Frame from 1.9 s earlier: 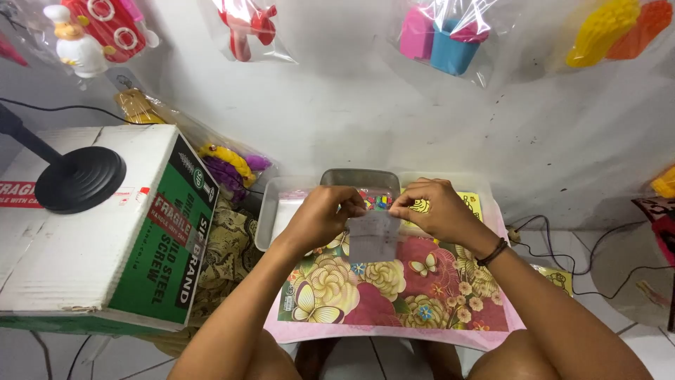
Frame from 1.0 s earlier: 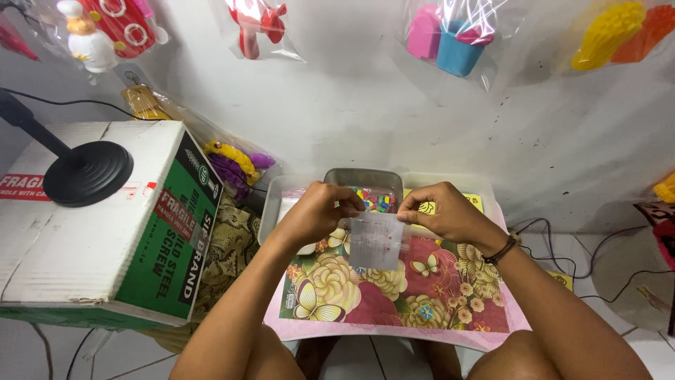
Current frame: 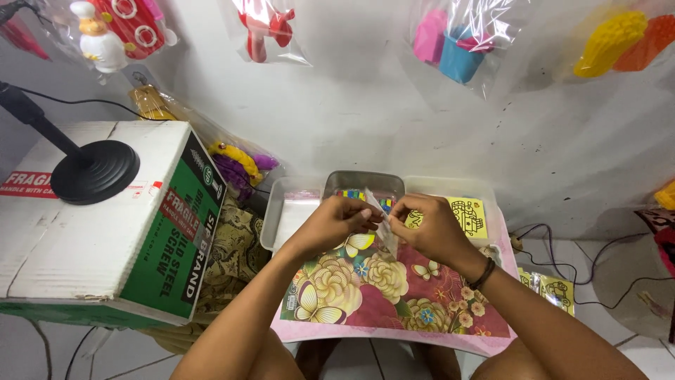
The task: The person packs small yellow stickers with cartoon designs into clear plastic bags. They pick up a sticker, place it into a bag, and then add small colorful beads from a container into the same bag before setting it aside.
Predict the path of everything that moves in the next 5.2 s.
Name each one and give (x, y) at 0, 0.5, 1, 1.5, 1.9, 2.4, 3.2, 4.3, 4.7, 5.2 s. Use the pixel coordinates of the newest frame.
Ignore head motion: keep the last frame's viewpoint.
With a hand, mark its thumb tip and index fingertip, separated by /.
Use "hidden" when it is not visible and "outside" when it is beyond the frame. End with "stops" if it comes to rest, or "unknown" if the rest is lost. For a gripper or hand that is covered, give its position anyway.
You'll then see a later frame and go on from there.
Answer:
bagged yellow tank sticker with beads: (383, 222) (388, 234) (393, 237) (394, 233) (392, 227) (392, 215) (445, 208) (599, 260) (632, 334) (602, 345)
left hand: (367, 214)/(378, 215) (366, 224)/(371, 211) (365, 217)/(366, 212) (364, 202)/(365, 214) (363, 219)/(363, 205) (361, 211)/(358, 187) (344, 258)/(342, 243) (318, 248)/(318, 240) (296, 247)/(301, 244) (292, 247)/(296, 246)
right hand: (391, 222)/(394, 224) (400, 209)/(394, 203) (410, 211)/(406, 211) (414, 202)/(412, 207) (416, 196)/(411, 198) (419, 208)/(414, 174) (473, 205)/(466, 196) (635, 266)/(636, 257) (666, 344)/(661, 333) (631, 361)/(627, 348)

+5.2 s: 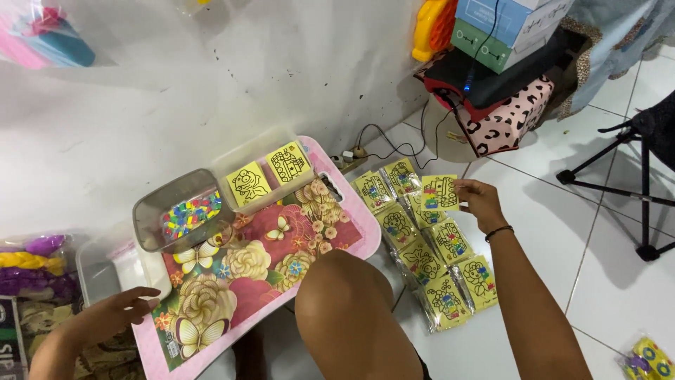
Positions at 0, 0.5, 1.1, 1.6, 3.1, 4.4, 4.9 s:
bagged yellow tank sticker with beads: (440, 193) (412, 184) (399, 174) (393, 174) (388, 182) stops
left hand: (148, 304)/(158, 298) (141, 320)/(156, 309) (124, 332)/(134, 325) (149, 302)/(154, 309) (148, 288)/(163, 270) (168, 282)/(170, 284) (166, 291)/(164, 289)
right hand: (458, 192)/(453, 184) (426, 182)/(420, 175) (415, 168)/(407, 165) (397, 179)/(401, 177) (220, 283)/(229, 258) (229, 276)/(233, 251) (243, 270)/(255, 247)

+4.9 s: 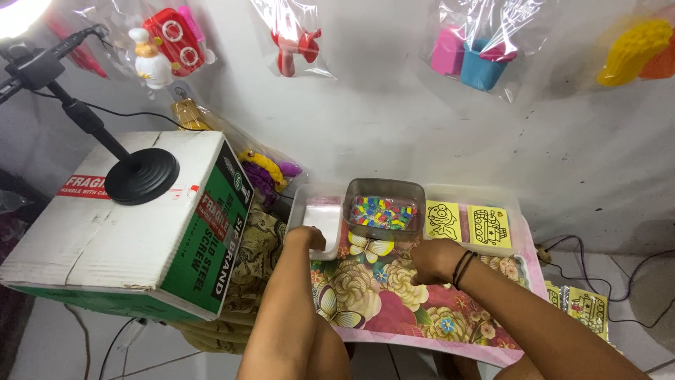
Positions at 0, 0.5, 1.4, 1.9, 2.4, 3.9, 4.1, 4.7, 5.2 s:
small clear plastic bag: (322, 221) (322, 220) (340, 186) (410, 198) (408, 199) (409, 229) (412, 240) (410, 227) (415, 246)
left hand: (318, 245)/(314, 241) (318, 243)/(314, 241) (334, 186)/(339, 182) (391, 209)/(399, 206) (388, 203)/(389, 194) (402, 227)/(400, 214) (400, 229)/(399, 228) (397, 229)/(394, 227) (399, 229)/(399, 231)
right hand: (415, 286)/(430, 274) (424, 285)/(439, 277) (417, 250)/(432, 244) (421, 194)/(425, 193) (433, 191)/(430, 189) (415, 216)/(418, 190) (416, 211)/(420, 192) (434, 194)/(420, 211) (414, 201)/(405, 235)

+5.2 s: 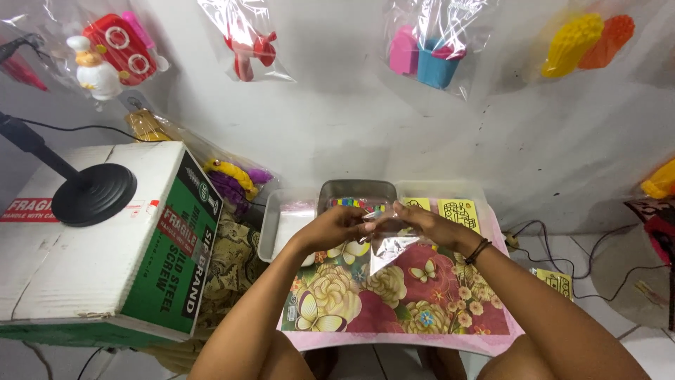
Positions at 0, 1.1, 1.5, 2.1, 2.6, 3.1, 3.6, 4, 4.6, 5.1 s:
yellow tank sticker: (458, 214) (458, 214) (458, 214) (458, 214) (458, 214) (458, 214) (458, 214) (449, 217) (427, 207) (430, 203)
small clear plastic bag: (387, 243) (374, 233) (373, 235) (374, 235) (363, 242) stops
left hand: (371, 227)/(372, 229) (361, 224)/(359, 230) (354, 230)/(351, 234) (355, 232)/(354, 236) (350, 233)/(349, 236) (348, 234)/(347, 235) (344, 235)/(344, 236) (344, 235)/(344, 235) (344, 229)/(341, 236) (345, 225)/(342, 234)
right hand: (383, 199)/(377, 233) (434, 177)/(407, 214) (423, 228)/(423, 226) (429, 226)/(428, 221) (443, 230)/(452, 213) (445, 232)/(455, 211) (455, 223)/(459, 221) (459, 223)/(461, 227) (453, 189)/(450, 185) (442, 196)/(442, 187)

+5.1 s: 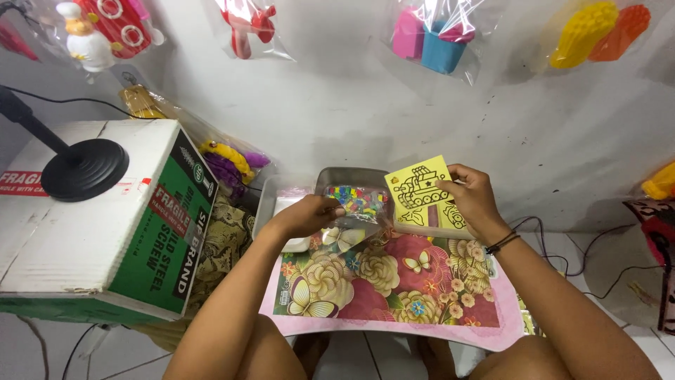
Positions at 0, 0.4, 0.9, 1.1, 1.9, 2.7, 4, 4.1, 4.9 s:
yellow tank sticker: (421, 185) (414, 190) (405, 200) (399, 198) (398, 196) (394, 203) (383, 215) (381, 215) (378, 228)
small clear plastic bag: (353, 231) (355, 231) (351, 227) (355, 224) (358, 216) (364, 219) (378, 218) (377, 218) (380, 228)
left hand: (338, 211)/(335, 220) (339, 211)/(336, 218) (339, 207)/(340, 206) (339, 208)/(341, 206) (339, 205)/(341, 196) (343, 209)/(344, 199) (352, 217)/(353, 214) (353, 218)/(353, 215) (352, 225)/(356, 223)
right hand: (437, 184)/(438, 176) (437, 191)/(436, 186) (427, 201)/(426, 187) (423, 201)/(421, 188) (422, 196)/(419, 183) (420, 199)/(416, 188) (406, 210)/(401, 198) (403, 211)/(398, 200) (398, 224)/(401, 226)

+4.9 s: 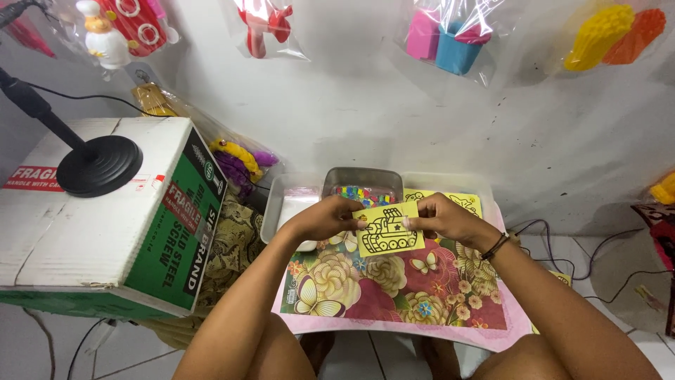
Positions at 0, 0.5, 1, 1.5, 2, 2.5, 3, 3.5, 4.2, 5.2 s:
yellow tank sticker: (389, 229) (385, 229) (382, 232) (377, 238) (381, 223) (380, 225) (361, 219) (350, 216) (348, 218) (347, 226)
small clear plastic bag: (389, 229) (386, 229) (386, 231) (383, 236) (384, 221) (385, 224) (369, 216) (360, 212) (357, 214) (357, 223)
thin small stick: hidden hidden hidden hidden hidden hidden hidden hidden (389, 226) (423, 183)
left hand: (362, 226)/(365, 223) (363, 224)/(370, 219) (365, 225)/(365, 222) (374, 227)/(372, 220) (366, 201)/(372, 207) (362, 223)/(365, 216) (351, 205)/(349, 208) (339, 201)/(337, 207) (338, 203)/(337, 207) (339, 211)/(338, 214)
right hand: (407, 225)/(410, 227) (400, 223)/(407, 226) (399, 224)/(410, 227) (400, 236)/(406, 234) (402, 223)/(408, 221) (404, 217)/(409, 217) (404, 202)/(399, 211) (393, 260)/(398, 254) (395, 246)/(392, 246) (416, 192)/(413, 188)

